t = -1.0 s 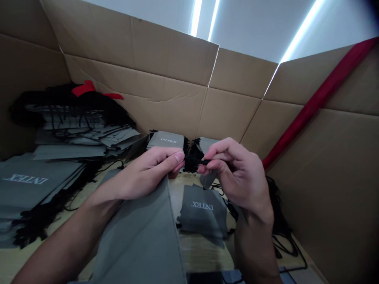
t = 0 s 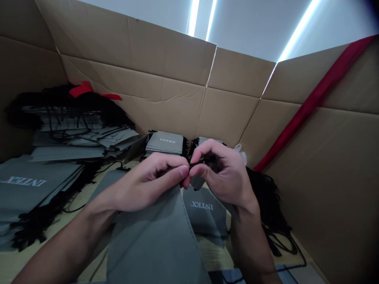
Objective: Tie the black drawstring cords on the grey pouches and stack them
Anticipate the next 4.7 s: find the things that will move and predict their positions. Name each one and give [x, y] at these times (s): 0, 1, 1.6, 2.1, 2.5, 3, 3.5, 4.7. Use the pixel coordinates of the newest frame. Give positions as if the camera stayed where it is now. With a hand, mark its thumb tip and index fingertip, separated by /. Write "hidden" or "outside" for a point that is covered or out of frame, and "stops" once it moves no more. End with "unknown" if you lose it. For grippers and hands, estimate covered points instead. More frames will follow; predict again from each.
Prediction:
grey INTEX pouch with black drawstring: [155, 237] [146, 246] [177, 216] [177, 225] [145, 199] [141, 202] [122, 190] hidden
stack of grey INTEX drawstring pouches: [206, 211] [206, 211] [206, 211] [206, 211] [206, 211] [206, 211] [206, 211] [113, 223]
left hand: [195, 171]/[183, 191] [184, 171]/[174, 195] [186, 174]/[185, 184] [184, 174]/[182, 181] [139, 167]/[132, 174] [122, 214]/[99, 191] [97, 200]/[92, 187] [138, 208]/[136, 194]
right hand: [181, 175]/[191, 167] [187, 172]/[192, 159] [188, 160]/[193, 169] [196, 153]/[201, 159] [170, 196]/[183, 183] [166, 187]/[181, 195] [140, 185]/[149, 191] [153, 195]/[145, 197]

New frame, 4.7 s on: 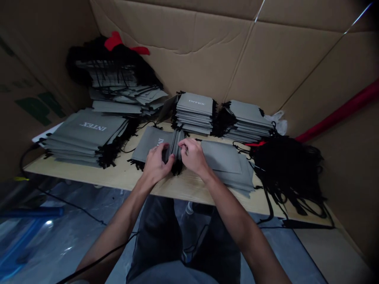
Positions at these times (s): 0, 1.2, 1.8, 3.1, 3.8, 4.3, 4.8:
stack of grey INTEX drawstring pouches: [166, 147] [168, 150] [170, 149] [174, 148] stops
right hand: [184, 147]/[178, 148] [189, 153]/[176, 151] [189, 155]/[177, 155] [193, 154]/[182, 147] [190, 155]/[180, 149] stops

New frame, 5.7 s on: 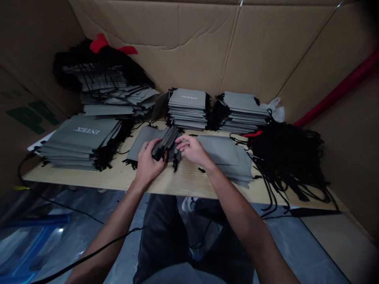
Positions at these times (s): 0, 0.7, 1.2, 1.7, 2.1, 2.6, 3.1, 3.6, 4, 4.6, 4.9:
stack of grey INTEX drawstring pouches: [166, 143] [165, 143] [164, 142] [158, 139] [163, 124] [163, 137] [167, 163] [168, 155] [154, 163] [156, 160] [158, 160]
left hand: [166, 152]/[163, 141] [163, 151]/[160, 139] [164, 152]/[155, 137] [172, 163]/[170, 144] [150, 144]/[163, 143] [151, 142]/[163, 139] [161, 167]/[152, 159] [160, 159]/[155, 156] [145, 161]/[140, 156] [156, 164]/[150, 156] [158, 166]/[151, 160]
right hand: [185, 153]/[175, 143] [178, 143]/[179, 144] [171, 129]/[169, 136] unknown

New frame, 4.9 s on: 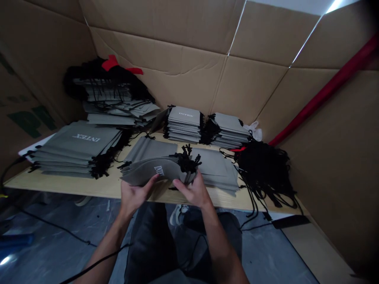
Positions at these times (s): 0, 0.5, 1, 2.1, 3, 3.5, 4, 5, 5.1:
stack of grey INTEX drawstring pouches: [159, 169] [163, 173] [165, 177] [180, 165] [179, 187] [180, 192] [179, 193] [172, 147] [173, 148]
left hand: [158, 174]/[152, 168] [162, 184]/[153, 181] [166, 189]/[161, 186] [182, 171]/[177, 164] [185, 146]/[182, 157] [173, 146]/[171, 162] [174, 145]/[173, 163] [172, 163]/[162, 153] [176, 162]/[164, 151]
right hand: [174, 180]/[180, 164] [200, 165]/[191, 157] unknown

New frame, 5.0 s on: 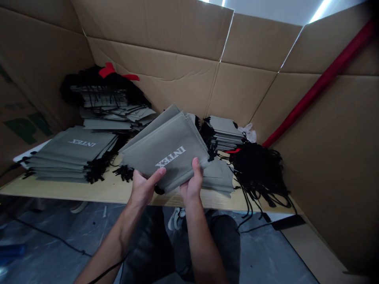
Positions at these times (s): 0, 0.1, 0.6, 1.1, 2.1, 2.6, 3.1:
stack of grey INTEX drawstring pouches: [166, 150] [166, 151] [166, 146] [165, 145] [158, 142] [158, 145] [176, 163]
left hand: [165, 166]/[156, 156] [169, 164]/[158, 155] [183, 181]/[173, 159] [178, 181]/[168, 160] [178, 180]/[170, 176] [179, 181]/[172, 169] [180, 188]/[176, 182]
right hand: [194, 157]/[193, 153] [197, 158]/[194, 152] [196, 156]/[196, 152] [215, 154]/[196, 141] [193, 150]/[190, 147] [200, 150]/[193, 146] [207, 154]/[191, 151]

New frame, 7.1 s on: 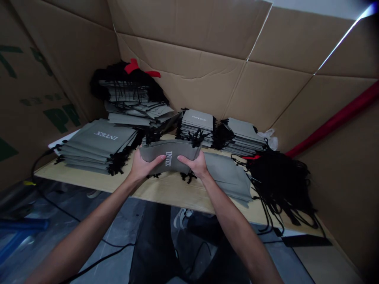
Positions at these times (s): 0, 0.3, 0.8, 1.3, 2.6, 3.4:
left hand: [166, 155]/[157, 147] [167, 155]/[157, 147] [167, 156]/[156, 149] [169, 155]/[158, 148] [166, 156]/[159, 149] [161, 149]/[159, 149]
right hand: [177, 156]/[184, 147] [178, 157]/[185, 147] [201, 139]/[185, 141] [214, 140]/[207, 139] [148, 154]/[159, 133] [147, 155]/[163, 132]

